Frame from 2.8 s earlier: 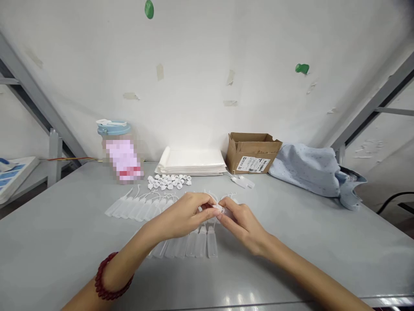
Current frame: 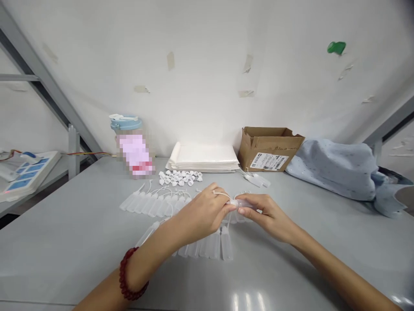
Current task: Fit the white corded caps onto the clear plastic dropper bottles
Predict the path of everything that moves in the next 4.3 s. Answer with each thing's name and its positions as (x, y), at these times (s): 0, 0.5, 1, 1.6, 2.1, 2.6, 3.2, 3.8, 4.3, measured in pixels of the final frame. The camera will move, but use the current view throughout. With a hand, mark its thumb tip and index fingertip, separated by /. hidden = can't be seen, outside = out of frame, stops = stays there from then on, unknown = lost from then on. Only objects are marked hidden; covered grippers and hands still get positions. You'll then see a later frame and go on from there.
clear dropper bottle with cord: (243, 205) (247, 176) (249, 182) stops
clear dropper bottle with cord: hidden (253, 208) (253, 208) (254, 207) (255, 189) (244, 199) (247, 210) (247, 211) (248, 207)
small white cap: (234, 204) (240, 173) (243, 179) stops
small white cap: hidden hidden (204, 179) (203, 184) (219, 193) (229, 201) (237, 204) (238, 207) (239, 201)
left hand: (233, 203)/(227, 215) (199, 177)/(198, 176) (204, 179)/(201, 182) (203, 187)/(203, 189) (218, 195)/(217, 197) (230, 206)/(230, 207) (239, 206)/(241, 210) (241, 207)/(246, 208) (241, 203)/(242, 206)
right hand: (236, 204)/(235, 212) (251, 178)/(245, 173) (257, 198)/(249, 192) (258, 220)/(247, 203) (250, 196)/(246, 182) (239, 191)/(240, 200) (240, 194)/(244, 202) (241, 190)/(246, 206) (239, 185)/(245, 203)

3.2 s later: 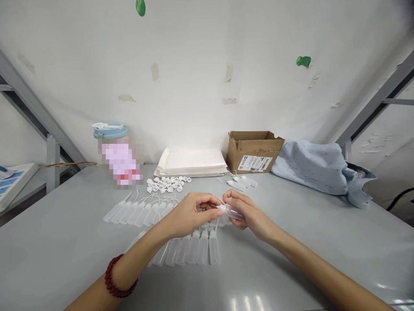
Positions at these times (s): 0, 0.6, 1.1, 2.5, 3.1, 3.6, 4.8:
clear dropper bottle with cord: (234, 213) (233, 214) (234, 210) (219, 196) (221, 204) (219, 202) (241, 179)
small white cap: (223, 208) (223, 211) (223, 205) (211, 194) (212, 199) (210, 201) (233, 174)
left hand: (224, 210)/(227, 214) (225, 211)/(231, 212) (225, 207)/(227, 210) (215, 193)/(214, 202) (216, 199)/(216, 207) (214, 193)/(208, 210) (184, 180)/(187, 182)
right hand: (226, 198)/(230, 206) (225, 194)/(231, 209) (224, 190)/(231, 207) (218, 198)/(216, 208) (222, 193)/(219, 213) (223, 204)/(217, 198) (239, 180)/(235, 174)

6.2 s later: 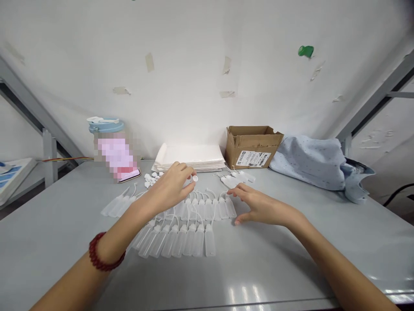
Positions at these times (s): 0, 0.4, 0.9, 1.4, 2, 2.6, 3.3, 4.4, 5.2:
clear dropper bottle with cord: (231, 208) (230, 206) (232, 192) (225, 192) (225, 197) (221, 201) (220, 197) (222, 203) (220, 209)
small white cap: (195, 178) (196, 191) (205, 200) (208, 199) (209, 196) (209, 198) (210, 199) (212, 202) (214, 205)
left hand: (192, 182)/(193, 180) (196, 194)/(197, 193) (205, 203)/(207, 203) (211, 202)/(218, 201) (209, 198)/(217, 200) (210, 202)/(218, 198) (209, 203)/(218, 197) (215, 204)/(217, 209) (219, 205)/(219, 210)
right hand: (233, 223)/(225, 197) (231, 219)/(224, 202) (231, 205)/(223, 186) (233, 191)/(218, 187) (230, 195)/(217, 191) (225, 205)/(215, 197) (223, 197)/(213, 193) (216, 200)/(218, 207) (218, 201)/(223, 206)

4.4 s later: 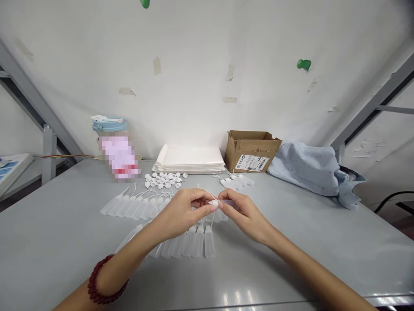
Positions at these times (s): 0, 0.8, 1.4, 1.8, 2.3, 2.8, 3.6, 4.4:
clear dropper bottle with cord: (223, 204) (221, 210) (222, 210) (220, 211) (223, 210) (223, 212) (224, 204) (224, 200)
small white cap: (214, 203) (216, 206) (216, 209) (216, 210) (219, 209) (219, 210) (215, 203) (215, 199)
left hand: (217, 204)/(218, 210) (221, 206)/(220, 211) (218, 199)/(217, 214) (221, 204)/(218, 215) (224, 208)/(221, 209) (222, 207)/(220, 216) (216, 202)/(215, 205) (214, 195)/(213, 206)

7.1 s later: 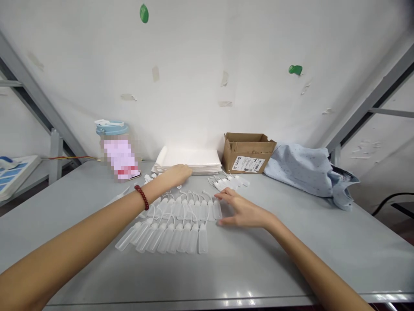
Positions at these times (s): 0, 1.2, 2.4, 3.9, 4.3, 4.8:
clear dropper bottle with cord: (218, 210) (215, 192) (215, 210) (214, 211) (213, 209) (210, 208)
small white cap: hidden (201, 193) (211, 208) stops
right hand: (221, 221)/(213, 198) (218, 191)/(211, 187) (214, 202)/(220, 212) (211, 198)/(216, 215) (213, 195)/(224, 212) (212, 200)/(221, 214)

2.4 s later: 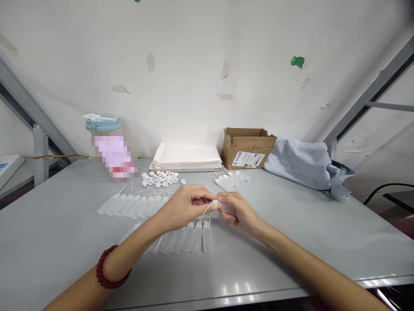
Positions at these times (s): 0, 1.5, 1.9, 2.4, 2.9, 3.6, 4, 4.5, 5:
clear dropper bottle with cord: (226, 208) (222, 207) (224, 204) (220, 204) (223, 209) (223, 209) (222, 200) (219, 207) (226, 215)
small white cap: (215, 205) (212, 201) (216, 199) (215, 201) (215, 206) (215, 206) (217, 196) (213, 205) (217, 211)
left hand: (217, 205)/(223, 203) (209, 201)/(212, 201) (219, 206)/(214, 220) (215, 197)/(209, 213) (217, 208)/(220, 208) (219, 206)/(218, 210) (223, 204)/(219, 221) (213, 200)/(205, 214) (218, 208)/(220, 212)
right hand: (218, 198)/(224, 208) (215, 194)/(220, 212) (217, 192)/(228, 208) (216, 196)/(226, 210) (214, 192)/(226, 212) (215, 195)/(222, 215) (219, 189)/(230, 207) (213, 198)/(228, 212) (216, 192)/(224, 215)

